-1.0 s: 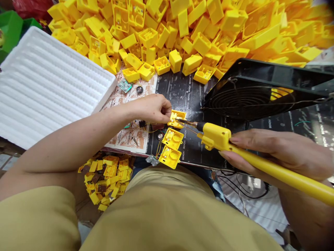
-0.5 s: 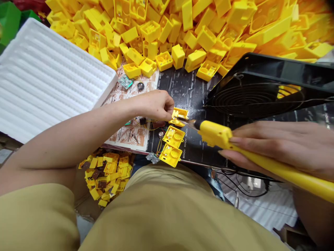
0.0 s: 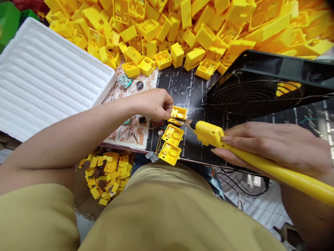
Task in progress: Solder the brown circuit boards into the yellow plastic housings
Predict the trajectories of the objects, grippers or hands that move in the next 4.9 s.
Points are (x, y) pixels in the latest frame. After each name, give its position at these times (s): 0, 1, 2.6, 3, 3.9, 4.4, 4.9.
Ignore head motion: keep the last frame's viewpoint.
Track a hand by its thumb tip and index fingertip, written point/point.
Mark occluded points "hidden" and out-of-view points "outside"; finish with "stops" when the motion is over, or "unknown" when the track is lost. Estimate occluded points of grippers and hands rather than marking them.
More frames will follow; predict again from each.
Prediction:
yellow soldering iron: (224, 143) (249, 135) (255, 139) (267, 136) (225, 140) (227, 142) (228, 142)
left hand: (165, 117)/(165, 118) (165, 119)/(166, 119) (170, 111)/(166, 117) (167, 109)/(169, 109) (167, 109)/(167, 112) stops
right hand: (216, 149)/(226, 153) (238, 149)/(262, 116) (249, 143)/(265, 115) (263, 128)/(277, 110) (210, 144)/(220, 147) (215, 145)/(223, 147) unknown

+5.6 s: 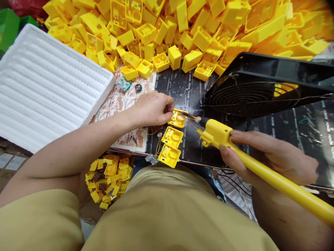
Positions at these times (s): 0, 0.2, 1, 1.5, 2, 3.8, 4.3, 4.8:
yellow soldering iron: (230, 144) (234, 141) (226, 144) (227, 143) (229, 143) (253, 139) (252, 140) (251, 141)
left hand: (167, 114)/(168, 114) (166, 114)/(168, 115) (167, 114)/(168, 115) (167, 114)/(168, 116) (168, 111)/(168, 111) (162, 89)/(162, 84) (155, 80)/(161, 74) (168, 112)/(167, 114)
right hand: (219, 146)/(236, 133) (222, 141)/(244, 121) (218, 145)/(223, 127) (221, 149)/(230, 127) (213, 146)/(228, 151) (246, 141)/(271, 119) unknown

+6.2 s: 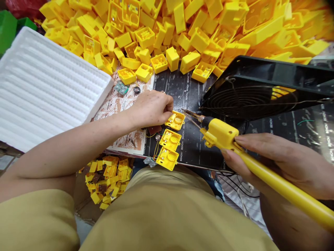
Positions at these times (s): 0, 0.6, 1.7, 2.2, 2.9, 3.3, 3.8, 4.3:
yellow soldering iron: hidden (232, 144) (224, 120) (161, 85) (158, 109) (149, 101) (165, 108) (197, 134)
yellow plastic housing: (175, 121) (174, 120) (165, 129) stops
yellow plastic housing: (145, 73) (145, 73) (145, 73) (156, 98) (141, 121) (141, 124) (142, 120) (153, 117)
left hand: (168, 112)/(168, 113) (167, 113)/(168, 114) (142, 91)/(147, 90) (130, 131)/(129, 122) (133, 127)/(144, 126) (136, 128)/(146, 129) (143, 116)/(146, 117) (145, 110)/(147, 111)

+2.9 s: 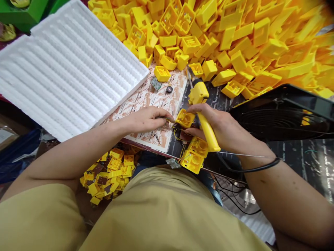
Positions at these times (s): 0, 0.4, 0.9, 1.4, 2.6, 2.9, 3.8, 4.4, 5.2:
yellow soldering iron: (201, 110) (201, 100) (217, 110) (244, 141) (240, 143) (245, 143) (244, 146) (241, 146) (229, 145)
left hand: (165, 122)/(171, 124) (170, 124)/(175, 127) (179, 114)/(179, 116) (177, 109)/(175, 111) (183, 108)/(178, 110) (179, 110)/(176, 111) (173, 115)/(175, 116) (172, 118)/(174, 119) (173, 118)/(173, 119)
right hand: (186, 128)/(185, 113) (181, 116)/(181, 106) (195, 117)/(198, 112) (233, 142)/(254, 122) (225, 144)/(235, 148) (230, 143)/(248, 131) (231, 148)/(258, 126) (228, 149)/(255, 126) (225, 152)/(232, 151)

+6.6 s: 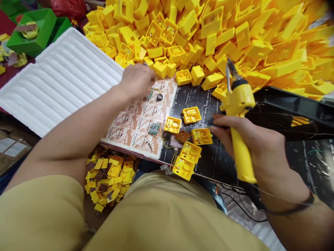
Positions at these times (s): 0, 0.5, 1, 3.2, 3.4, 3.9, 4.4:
yellow soldering iron: (239, 119) (196, 100) (206, 116) (263, 153) (254, 151) (238, 152) (232, 152)
yellow plastic housing: (192, 115) (189, 111) (187, 125) (186, 122) stops
left hand: (158, 86)/(158, 87) (150, 98)/(148, 95) (151, 119)/(144, 112) (172, 117)/(173, 120) (175, 118)/(176, 121) (178, 117)/(176, 122) (178, 118)/(175, 121)
right hand: (208, 131)/(211, 123) (189, 116)/(185, 107) (190, 132)/(189, 121) (256, 149)/(258, 129) (247, 149)/(259, 130) (229, 155)/(236, 157) (220, 153)/(229, 154)

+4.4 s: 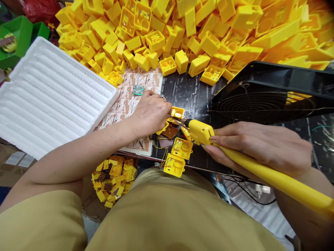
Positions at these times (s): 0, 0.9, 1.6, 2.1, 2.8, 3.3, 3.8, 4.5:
yellow soldering iron: (215, 142) (224, 141) (231, 144) (230, 142) (237, 143) (233, 140) (218, 138) (221, 139)
right hand: (205, 145)/(212, 146) (220, 145)/(224, 145) (218, 148)/(224, 149) (227, 146)/(224, 131) (234, 143)/(246, 120) (224, 141)/(251, 120) (205, 143)/(216, 144) (211, 142)/(219, 141)

